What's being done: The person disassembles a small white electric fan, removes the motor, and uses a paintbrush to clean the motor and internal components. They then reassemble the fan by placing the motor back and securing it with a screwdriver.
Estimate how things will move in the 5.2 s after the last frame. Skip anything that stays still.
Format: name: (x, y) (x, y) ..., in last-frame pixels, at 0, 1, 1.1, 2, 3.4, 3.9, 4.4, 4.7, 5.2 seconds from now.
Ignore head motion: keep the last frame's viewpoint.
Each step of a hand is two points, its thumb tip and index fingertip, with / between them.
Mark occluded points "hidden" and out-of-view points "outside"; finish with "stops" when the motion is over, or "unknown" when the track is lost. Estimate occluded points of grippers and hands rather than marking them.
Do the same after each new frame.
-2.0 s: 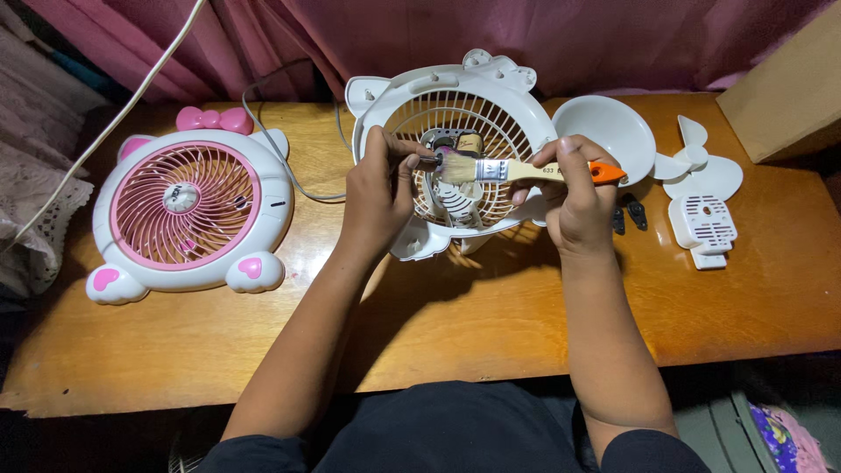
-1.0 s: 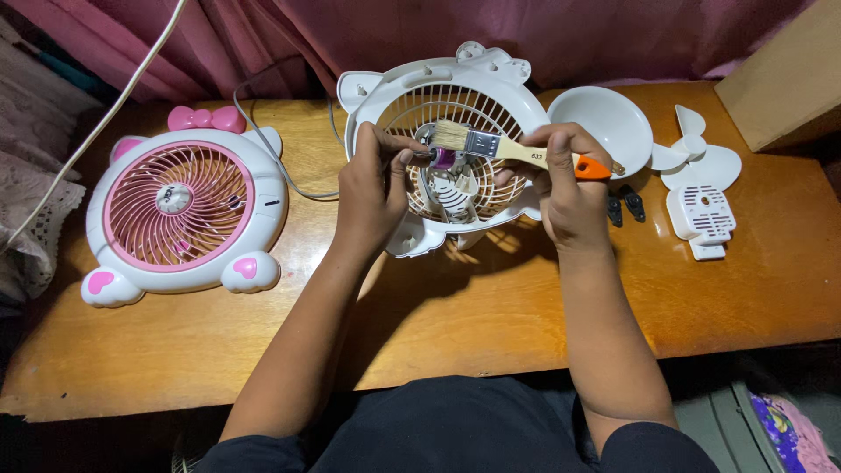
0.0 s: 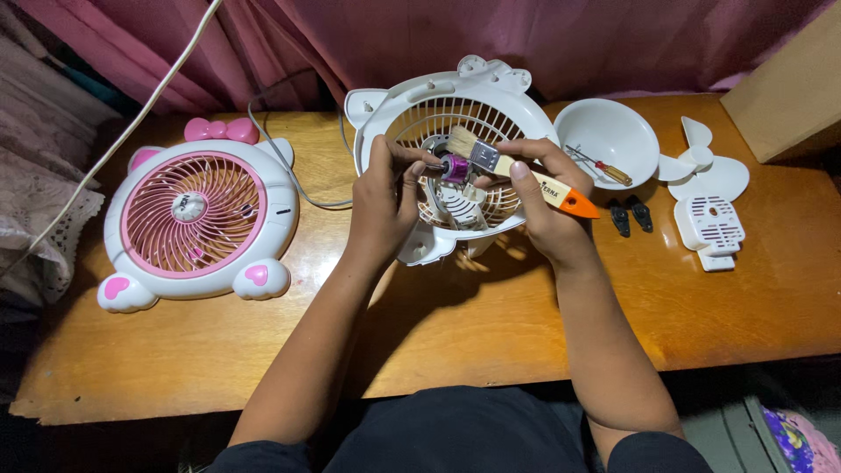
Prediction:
paintbrush with orange-tipped wooden handle: (522, 172) (543, 163) (542, 156) (534, 154) (527, 168) (530, 169) (533, 173) (533, 167) (527, 175)
purple motor rotor with shaft: (455, 168) (455, 167) (454, 166) (439, 169) (438, 167) (438, 165) (437, 167) (434, 170) (433, 179)
right hand: (511, 163)/(496, 151) (501, 162)/(519, 142) (502, 157)/(509, 133) (495, 169)/(494, 159) (490, 168)/(493, 154) (495, 173)/(497, 164) (497, 173)/(498, 166) (499, 163)/(502, 159) (487, 178)/(488, 174)

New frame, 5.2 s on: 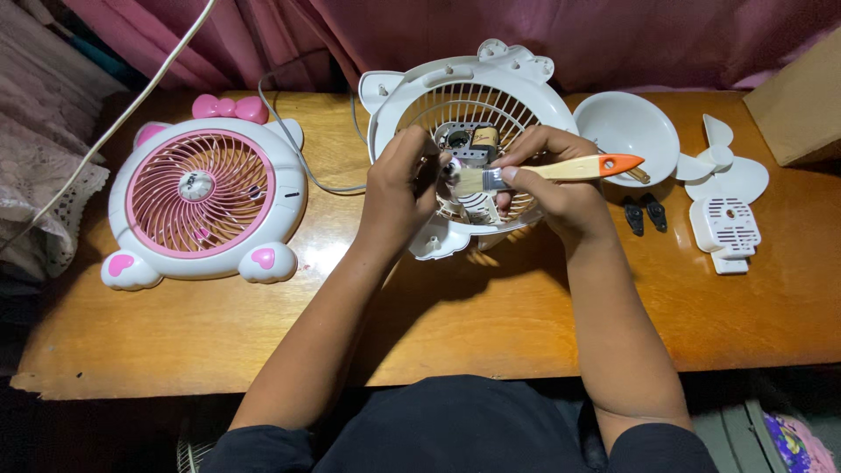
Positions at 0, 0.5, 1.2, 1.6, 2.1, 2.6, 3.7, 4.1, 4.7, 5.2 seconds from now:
paintbrush with orange-tipped wooden handle: (547, 172) (544, 171) (544, 168) (545, 169) (549, 161) (555, 157) (548, 161) (556, 150) (568, 138) (545, 156)
purple motor rotor with shaft: (449, 171) (455, 185) (441, 175) (440, 172) (432, 162) (443, 162) (446, 162) (454, 165) stops
left hand: (448, 159)/(424, 152) (447, 161)/(440, 155) (432, 147)/(422, 145) (443, 154)/(438, 148) (456, 171)/(435, 129) (468, 177)/(449, 130) (469, 179)/(457, 136) (465, 182)/(473, 124) (469, 193)/(457, 125) (462, 186)/(459, 131)
right hand: (505, 173)/(507, 168) (502, 168)/(506, 164) (510, 158)/(513, 157) (513, 158)/(517, 154) (516, 151)/(519, 142) (515, 161)/(524, 146) (506, 166)/(514, 154) (521, 148)/(525, 137) (550, 126)/(549, 119) (524, 155)/(520, 146)

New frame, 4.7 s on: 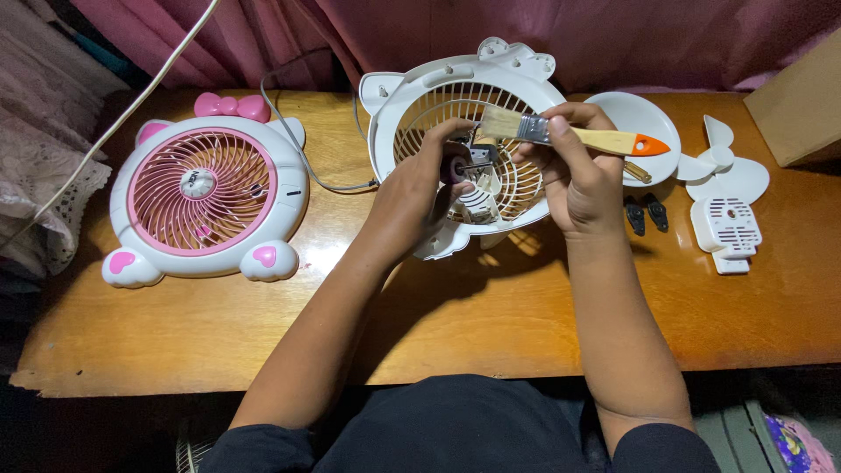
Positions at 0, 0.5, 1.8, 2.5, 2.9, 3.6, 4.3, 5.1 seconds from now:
paintbrush with orange-tipped wooden handle: (573, 135) (550, 153) (555, 156) (566, 145) (561, 158) (559, 154) (527, 192) (641, 186)
purple motor rotor with shaft: (453, 168) (452, 166) (451, 163) (451, 163) (450, 163) (449, 169) (457, 171) (555, 146)
white rear fan housing with grille: (469, 146) (469, 146) (469, 146) (469, 146) (469, 146) (469, 146) (469, 146) (489, 151)
left hand: (472, 190)/(461, 122) (466, 183)/(463, 128) (467, 181)/(460, 122) (468, 183)/(455, 124) (469, 182)/(455, 125) (476, 186)/(457, 138) (474, 190)/(470, 154) (488, 197)/(500, 166)
right hand: (555, 124)/(554, 116) (529, 153)/(525, 144) (536, 151)/(531, 146) (549, 135)/(546, 131) (543, 148)/(540, 146) (530, 134)/(517, 137) (488, 179)/(490, 164) (587, 151)/(595, 147)

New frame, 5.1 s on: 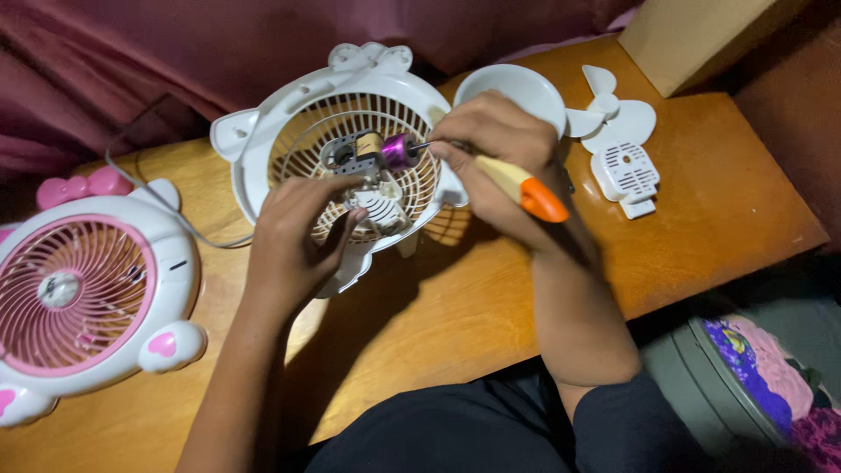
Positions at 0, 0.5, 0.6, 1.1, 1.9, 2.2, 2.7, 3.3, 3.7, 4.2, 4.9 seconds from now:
paintbrush with orange-tipped wooden handle: (497, 169) (637, 156) (628, 155) (611, 159) (581, 164) (579, 160) (582, 160) (599, 177) (539, 169) (471, 208) (638, 215)
purple motor rotor with shaft: (398, 151) (584, 157) (585, 160) (573, 168) (567, 171) (567, 173) (567, 174) (581, 244) stops
white rear fan housing with grille: (347, 167) (362, 155) (364, 152) (362, 150) (358, 159) stops
black motor bearing bracket: (558, 175) (558, 175) (558, 175) (558, 175) (567, 184) (566, 185) (569, 185) (601, 223) stops
left hand: (363, 214)/(360, 180) (386, 245)/(408, 203) (404, 236)/(424, 204) (444, 231)/(445, 197) (442, 232)/(441, 198) (445, 228)/(443, 199) (449, 227)/(443, 198) (450, 240)/(441, 198) (440, 238)/(438, 201) (432, 240)/(434, 198) (429, 236)/(433, 204)
right hand: (435, 146)/(439, 141) (606, 148)/(604, 137) (603, 150)/(601, 140) (587, 158)/(589, 149) (594, 173)/(587, 159) (595, 168)/(586, 161) (592, 170)/(586, 162) (554, 145)/(559, 146) (505, 132)/(470, 157) (431, 178)/(426, 180) (633, 184)/(616, 193)

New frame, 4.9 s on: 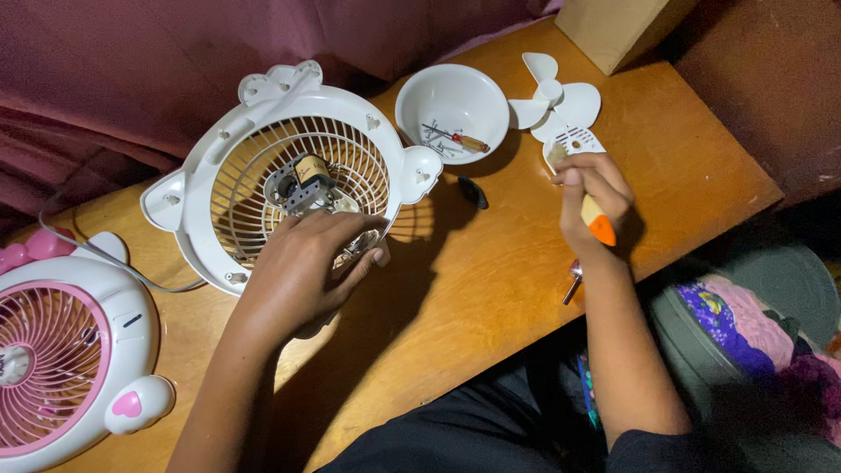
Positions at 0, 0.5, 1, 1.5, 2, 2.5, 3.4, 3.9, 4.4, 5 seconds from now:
paintbrush with orange-tipped wooden handle: (585, 200) (535, 145) (577, 203) (544, 238) (534, 196) (532, 167) (513, 178) (530, 165) (535, 173) (556, 161)
purple motor rotor with shaft: (577, 272) (577, 272) (577, 272) (528, 226) (519, 188) (510, 184) (499, 185) (509, 178) (516, 179) (520, 170)
black motor bearing bracket: (536, 223) (536, 223) (536, 223) (527, 213) (513, 174) (500, 176) hidden hidden (500, 178) (509, 182)
right hand: (575, 171)/(562, 180) (538, 108)/(510, 120) (541, 183)/(547, 177) (518, 237)/(525, 210) (505, 199)/(518, 170) (503, 181)/(507, 176) (498, 179)/(500, 170) (507, 169)/(498, 168) (519, 186)/(515, 183) (525, 163)/(537, 151)

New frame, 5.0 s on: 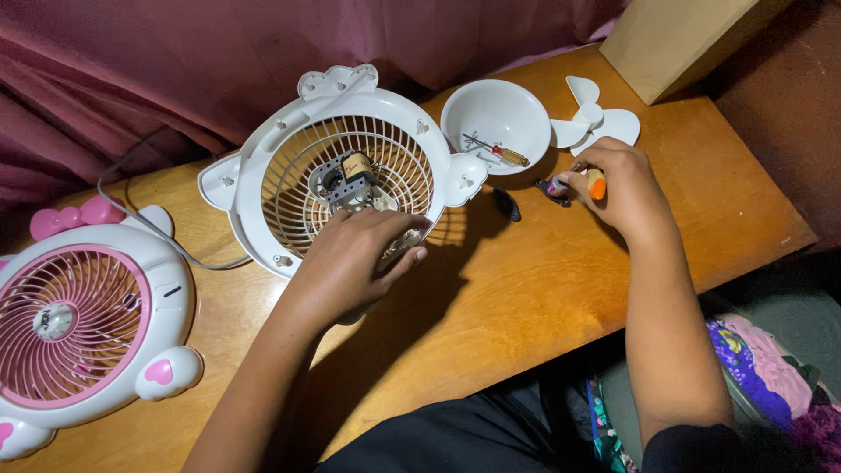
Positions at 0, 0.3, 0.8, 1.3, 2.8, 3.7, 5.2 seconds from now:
paintbrush with orange-tipped wooden handle: (594, 181) (601, 174) (594, 176) (584, 185) (594, 196) (606, 196) (610, 203)
black motor bearing bracket: (552, 194) (553, 193) (551, 192) (548, 193) (544, 204) (542, 203) (535, 210)
left hand: (423, 256)/(420, 227) (423, 256)/(420, 225) (424, 256)/(421, 224) (424, 255)/(421, 225) (426, 257)/(421, 225) (479, 287)/(492, 243) (530, 234)/(533, 183)
right hand: (562, 180)/(576, 169) (576, 159)/(586, 159) (566, 167)/(576, 159) (556, 181)/(571, 170) (561, 178)/(569, 170) (573, 179)/(579, 177) (577, 181)/(583, 184)

